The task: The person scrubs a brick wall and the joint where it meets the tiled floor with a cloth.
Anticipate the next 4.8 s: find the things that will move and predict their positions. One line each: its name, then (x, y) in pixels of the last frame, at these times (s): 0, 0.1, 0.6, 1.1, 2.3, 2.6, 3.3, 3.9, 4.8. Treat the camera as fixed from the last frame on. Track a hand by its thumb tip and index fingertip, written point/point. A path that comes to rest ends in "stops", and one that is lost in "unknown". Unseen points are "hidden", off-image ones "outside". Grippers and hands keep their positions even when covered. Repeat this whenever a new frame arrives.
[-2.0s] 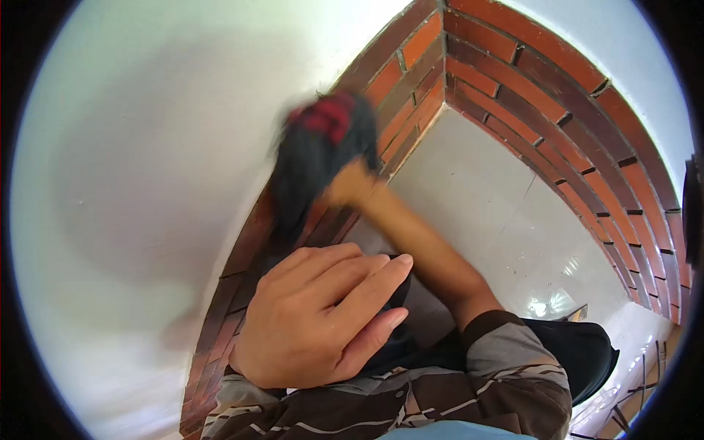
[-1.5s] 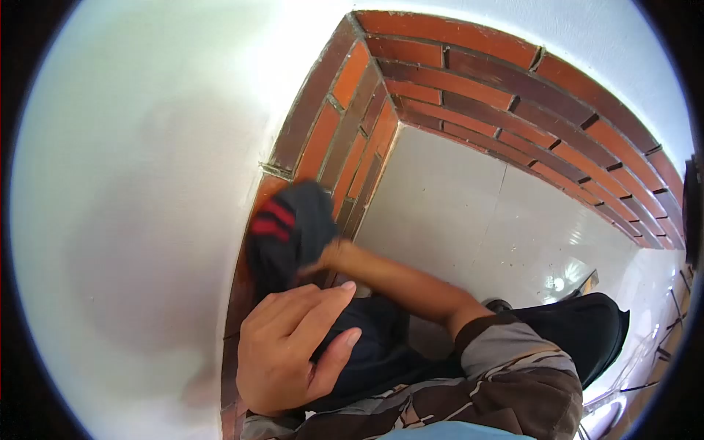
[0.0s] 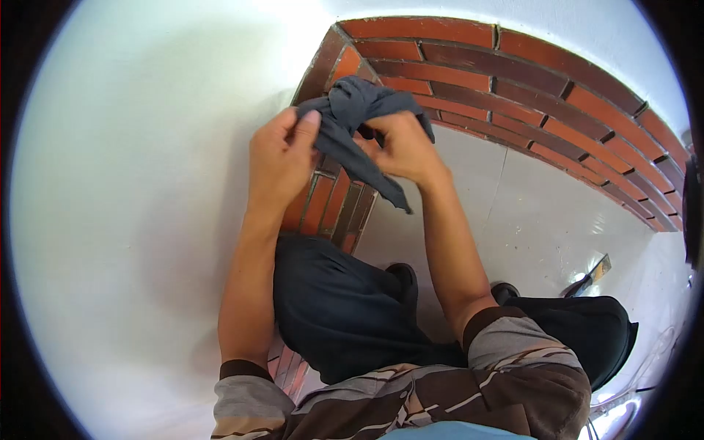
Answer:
dark gray cloth with red stripes: (354, 115) (350, 121) (417, 104) (406, 116) (399, 143) (381, 146) (398, 126) (299, 165) (378, 105)
left hand: (315, 115)/(320, 124) (286, 106)/(305, 106) (366, 180)/(370, 169) (328, 112)/(331, 113) (317, 136)/(314, 118) (310, 130)/(310, 115) (290, 120)/(291, 103) (254, 109)/(264, 56) (367, 158)/(353, 121)
right hand: (354, 145)/(359, 133) (371, 130)/(376, 118) (449, 94)/(421, 68) (471, 106)/(439, 83) (514, 130)/(488, 101) (471, 119)/(464, 107) (479, 87)/(489, 83) (280, 100)/(268, 37) (380, 42)/(378, 40)

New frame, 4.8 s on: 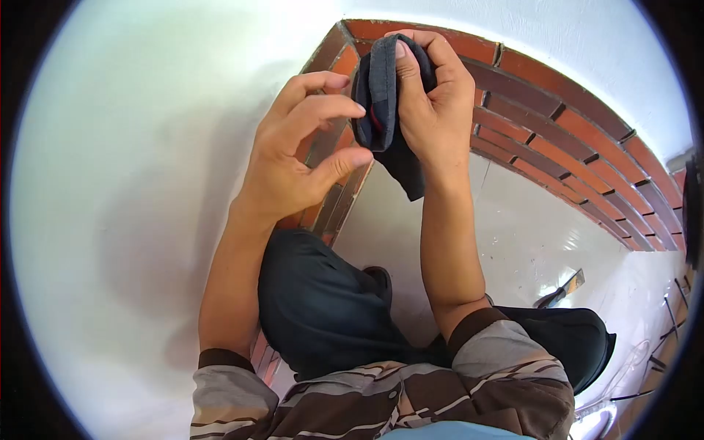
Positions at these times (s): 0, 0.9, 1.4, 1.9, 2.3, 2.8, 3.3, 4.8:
dark gray cloth with red stripes: (385, 104) (376, 119) (389, 154) (375, 172) (372, 154) (384, 131) (389, 142) (385, 159)
left hand: (370, 156)/(361, 117) (342, 117)/(313, 78) (362, 153)/(368, 124) (348, 182)/(362, 159) (361, 133)/(351, 92) (356, 129)/(329, 68) (355, 112)/(357, 101) (361, 140)/(341, 100)
right hand: (397, 44)/(394, 41) (411, 67)/(407, 59) (402, 104)/(415, 104) (400, 189)/(394, 149) (400, 138)/(399, 108) (403, 120)/(404, 109) (395, 139)/(401, 118) (397, 124)/(409, 98)

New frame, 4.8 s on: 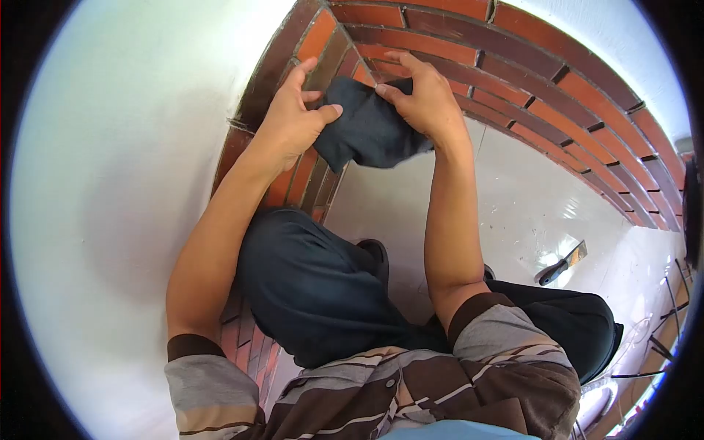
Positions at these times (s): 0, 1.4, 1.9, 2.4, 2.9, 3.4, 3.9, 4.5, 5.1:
dark gray cloth with red stripes: (368, 126) (358, 135) (402, 89) (325, 132) (333, 177) (267, 183) (244, 168) (272, 142) (365, 102)
left hand: (340, 108)/(316, 66) (340, 96)/(347, 111) (275, 85)/(270, 61) (298, 120)/(290, 80) (299, 140)/(297, 102) (248, 150)/(233, 110) (234, 173)/(223, 145) (262, 185)/(246, 167) (258, 188)/(258, 162)
right hand: (379, 88)/(393, 59) (400, 113)/(374, 91) (416, 71)/(408, 60) (316, 141)/(330, 120) (329, 178)/(342, 163) (269, 198)/(246, 189) (243, 209)/(215, 209) (269, 157)/(248, 138) (362, 103)/(371, 91)

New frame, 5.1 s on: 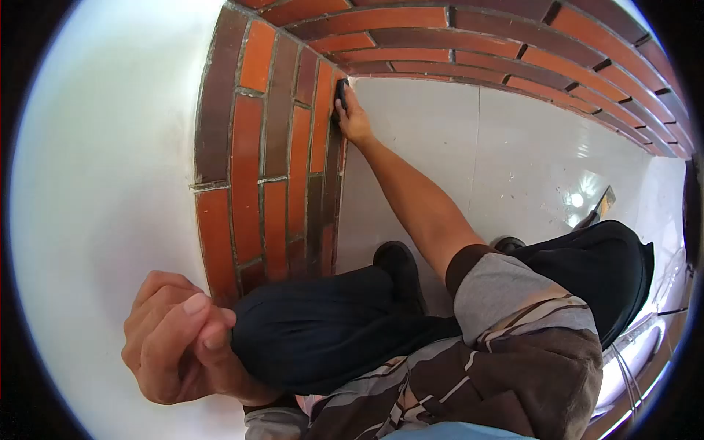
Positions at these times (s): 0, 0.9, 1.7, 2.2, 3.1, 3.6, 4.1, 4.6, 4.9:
dark gray cloth with red stripes: (341, 99) (337, 196) (318, 214) (338, 251) (315, 199) (300, 218) (288, 186) (237, 213) (247, 274)
left hand: (210, 322)/(196, 294) (215, 348)/(204, 287) (175, 399)/(197, 390) (184, 424)/(193, 417) (203, 433)/(199, 429) (204, 435)/(197, 434) outside outside outside
right hand: (337, 102)/(343, 85) (336, 209)/(339, 190) (317, 225)/(314, 213) (329, 254)/(336, 247) (313, 213)/(314, 201) (301, 228)/(295, 218) (284, 189)/(279, 175) (237, 219)/(230, 211) (256, 303)/(246, 311)

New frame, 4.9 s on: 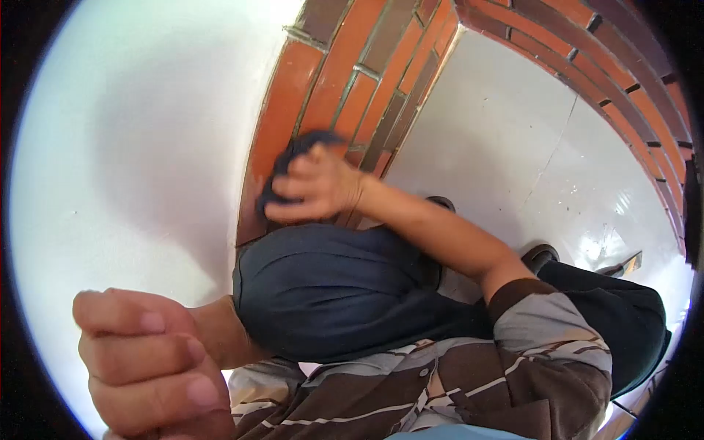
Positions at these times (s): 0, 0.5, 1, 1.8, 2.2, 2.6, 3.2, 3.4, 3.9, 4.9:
dark gray cloth with red stripes: (295, 165) (274, 131) (307, 127) (403, 56) (457, 18) (415, 113) (418, 90) (376, 187) (414, 111) (509, 152)
left hand: outside/(176, 402) outside unknown
right hand: (292, 202)/(277, 208) (274, 168)/(251, 169) (309, 160)/(279, 156) (393, 83)/(394, 45) (443, 23)/(456, 14) (413, 115)/(422, 108) (420, 89)/(430, 85) (373, 184)/(381, 179) (428, 100)/(421, 95) (518, 138)/(507, 135)

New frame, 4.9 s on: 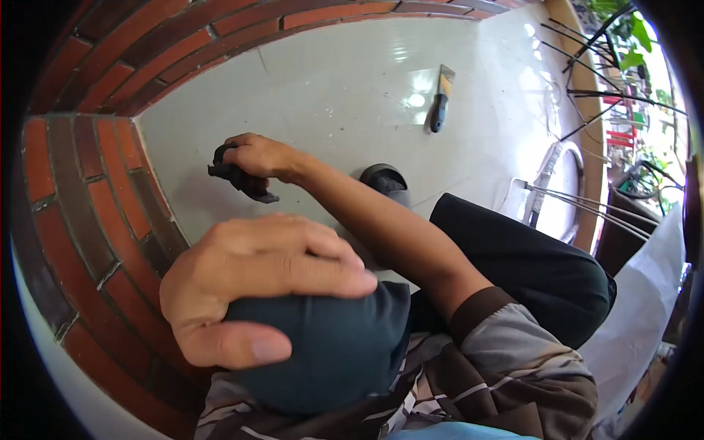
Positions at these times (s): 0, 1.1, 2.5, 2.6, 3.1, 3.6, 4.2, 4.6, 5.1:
dark gray cloth with red stripes: (239, 176) (281, 126) (232, 187) (222, 203) (243, 275) (205, 250) (217, 290) (217, 286) (251, 327)
left hand: (268, 356)/(354, 281) outside/(357, 401) (325, 341)/(343, 322) (319, 342)/(336, 324) (291, 353)/(322, 332) (282, 387)/(308, 350) outside outside outside
right hand: (228, 160)/(225, 165) (264, 131)/(275, 133) (214, 206)/(224, 200) (213, 219)/(223, 217) (230, 285)/(233, 275) (180, 254)/(187, 253) (221, 293)/(218, 279) (222, 289)/(215, 279) (251, 324)/(247, 317)

